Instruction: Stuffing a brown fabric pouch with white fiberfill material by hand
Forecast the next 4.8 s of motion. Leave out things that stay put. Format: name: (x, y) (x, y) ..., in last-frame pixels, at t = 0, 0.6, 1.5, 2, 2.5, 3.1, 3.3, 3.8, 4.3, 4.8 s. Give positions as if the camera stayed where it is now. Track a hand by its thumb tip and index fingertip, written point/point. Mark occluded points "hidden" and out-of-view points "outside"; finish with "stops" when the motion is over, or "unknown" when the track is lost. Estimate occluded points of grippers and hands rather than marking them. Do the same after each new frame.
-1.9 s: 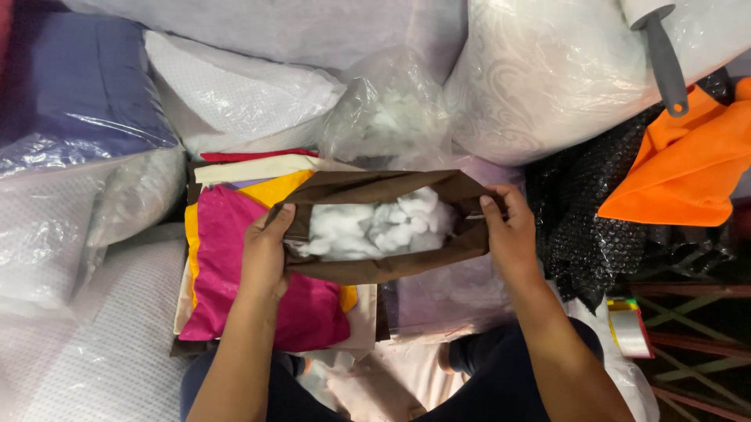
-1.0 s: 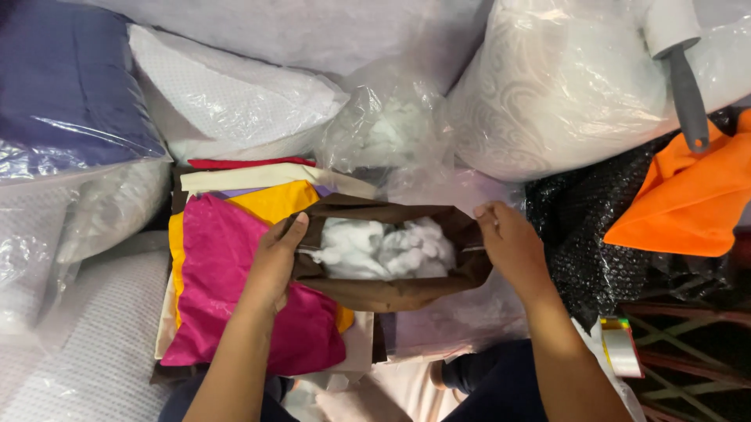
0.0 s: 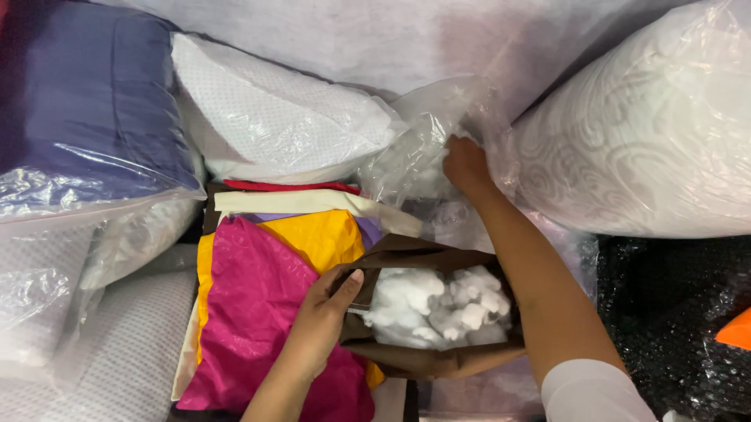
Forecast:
brown fabric pouch: (432, 308) (446, 303) (447, 311) (452, 314) (452, 315) (465, 339) (462, 331) (463, 333) (448, 327) (456, 322)
left hand: (356, 276)/(369, 277) (360, 253)/(361, 249) (363, 259)/(371, 254) (367, 263)/(376, 256) (374, 271)/(381, 265) (411, 308)/(415, 291) (402, 295)/(409, 277) (410, 296)/(411, 264) (391, 279)/(388, 247) (373, 272)/(374, 250)
right hand: (452, 159)/(449, 149) (493, 166)/(503, 148) (431, 348)/(430, 312) (431, 406)/(414, 333) (406, 387)/(393, 337) (437, 371)/(437, 325) (417, 362)/(415, 320) (407, 378)/(401, 327) (525, 335)/(542, 315) (559, 320)/(563, 314)

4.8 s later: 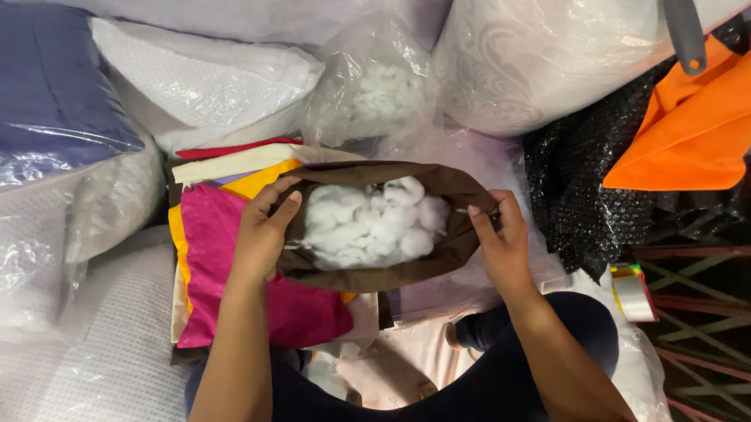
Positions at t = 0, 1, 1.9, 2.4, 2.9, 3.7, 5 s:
brown fabric pouch: (381, 226) (372, 235) (352, 226) (356, 229) (368, 219) (371, 229) (372, 231)
white fiberfill tuft: hidden hidden (378, 93) (392, 88) (429, 107) hidden hidden
left hand: (297, 194)/(298, 179) (317, 209)/(325, 197) (317, 209)/(323, 195) (316, 207)/(324, 197) (318, 195)/(316, 171) (324, 206)/(316, 172) (314, 204)/(305, 174)
right hand: (468, 207)/(472, 203) (412, 143)/(407, 135) (374, 103)/(381, 98) (389, 96)/(381, 86) (408, 92)/(424, 73) (371, 247)/(361, 212) (373, 253)/(362, 236)

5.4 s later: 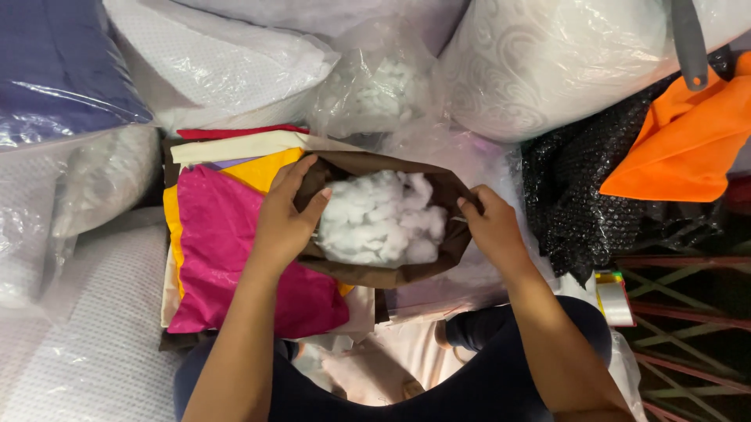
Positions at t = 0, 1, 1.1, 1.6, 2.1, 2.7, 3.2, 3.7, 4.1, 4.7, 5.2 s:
brown fabric pouch: (383, 219) (387, 220) (387, 220) (385, 219) (384, 219) (375, 226) (362, 224) (365, 219) (358, 214) stops
left hand: (328, 192)/(316, 157) (425, 258)/(424, 235) (419, 250)/(423, 226) (302, 204)/(300, 202) (311, 199)/(314, 206) (302, 198)/(307, 204) (305, 195)/(308, 202) (303, 205)/(303, 210) (300, 205)/(302, 203) (301, 204)/(303, 196) (303, 204)/(310, 195)
right hand: (460, 202)/(463, 202) (484, 196)/(474, 199) (483, 195)/(473, 199) (486, 191)/(479, 193) (348, 263)/(330, 226) (370, 240)/(361, 215) (418, 194)/(406, 182) (375, 122)/(371, 113) (381, 116)/(379, 113) (356, 130)/(366, 125) (396, 107)/(405, 102)

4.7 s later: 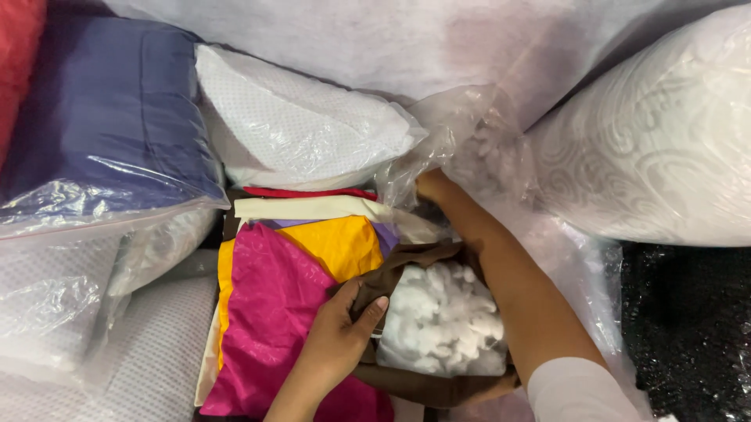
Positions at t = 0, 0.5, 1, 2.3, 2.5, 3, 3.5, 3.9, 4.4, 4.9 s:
brown fabric pouch: (437, 322) (441, 325) (454, 328) (460, 339) (462, 332) (455, 326) (470, 350) (462, 335) (443, 333) (454, 336)
white fiberfill tuft: hidden hidden hidden (435, 316) (437, 317) (442, 309) (436, 311) (424, 330) (441, 319) (413, 316)
left hand: (382, 305)/(382, 289) (384, 305)/(390, 291) (388, 301)/(389, 300) (430, 350)/(411, 278) (424, 338)/(416, 288) (394, 314)/(388, 304) (429, 346)/(395, 259) (412, 321)/(408, 292) (374, 308)/(377, 301) (390, 310)/(392, 293)
right hand: (428, 178)/(439, 173) (478, 161)/(488, 156) (479, 159)/(478, 161) (472, 355)/(461, 346) (470, 358)/(458, 348) (500, 323)/(504, 304) (463, 330)/(457, 280) (437, 354)/(404, 348) (507, 293)/(502, 274) (423, 319)/(407, 300)

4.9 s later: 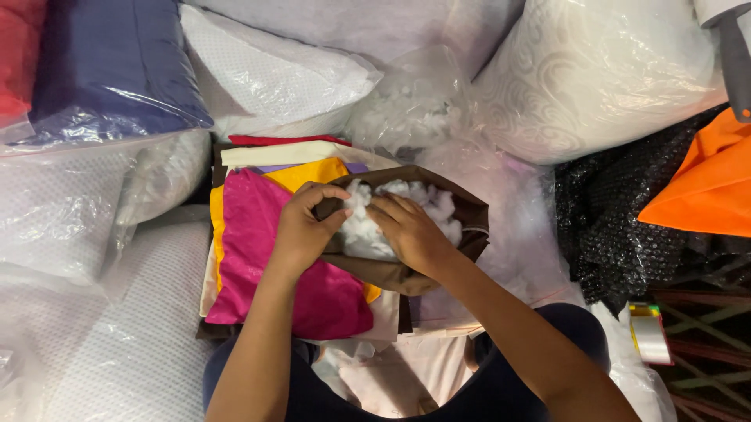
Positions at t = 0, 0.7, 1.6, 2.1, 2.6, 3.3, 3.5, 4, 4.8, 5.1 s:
brown fabric pouch: (402, 229) (406, 231) (402, 228) (421, 231) (408, 227) (414, 213) (414, 214) (415, 216) (404, 219) (410, 225)
left hand: (348, 211)/(349, 196) (347, 205)/(350, 188) (343, 200)/(340, 178) (382, 218)/(386, 196) (435, 266)/(439, 227) (437, 257)/(428, 234) (443, 267)/(456, 237) (352, 203)/(319, 175) (324, 197)/(324, 197) (329, 199)/(334, 203)
right hand: (379, 224)/(363, 206) (385, 225)/(385, 203) (477, 214)/(479, 209) (475, 228)/(496, 203) (496, 222)/(493, 220) (498, 225)/(495, 216) (494, 224)/(489, 221) (499, 221)/(493, 222) (503, 217)/(514, 201) (390, 245)/(378, 213)

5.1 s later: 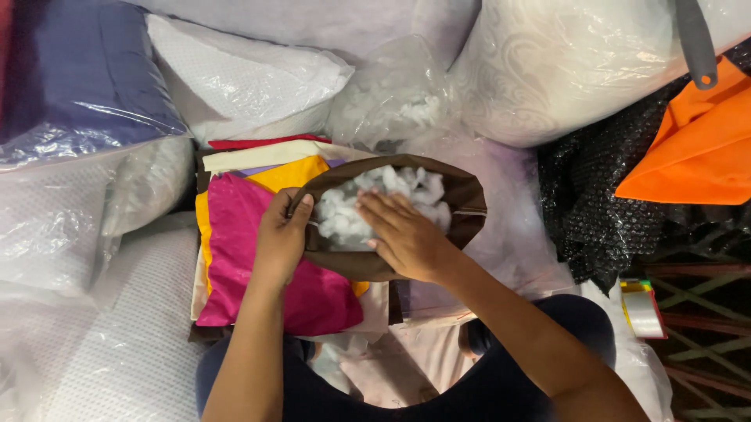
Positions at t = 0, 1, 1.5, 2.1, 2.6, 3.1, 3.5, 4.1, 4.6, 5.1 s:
brown fabric pouch: (391, 217) (381, 219) (372, 204) (375, 211) (374, 216) (380, 215) (375, 213) stops
white fiberfill tuft: hidden hidden hidden (439, 115) (414, 195) (426, 202) (419, 204) (409, 197) (407, 207) (405, 210)
left hand: (307, 196)/(314, 200) (306, 205)/(311, 206) (305, 202)/(307, 201) (303, 192)/(313, 198) (296, 189)/(304, 196) (313, 191)/(286, 166) (401, 228)/(410, 193) (388, 201)/(391, 199) (380, 215)/(397, 188) (394, 216)/(407, 203)
right hand: (371, 237)/(356, 207) (431, 124)/(414, 119) (398, 112)/(395, 106) (457, 100)/(459, 97) (411, 226)/(408, 206) (457, 198)/(474, 176) (454, 213)/(457, 197) (454, 196)/(455, 165) (405, 232)/(420, 197) (429, 224)/(419, 210)

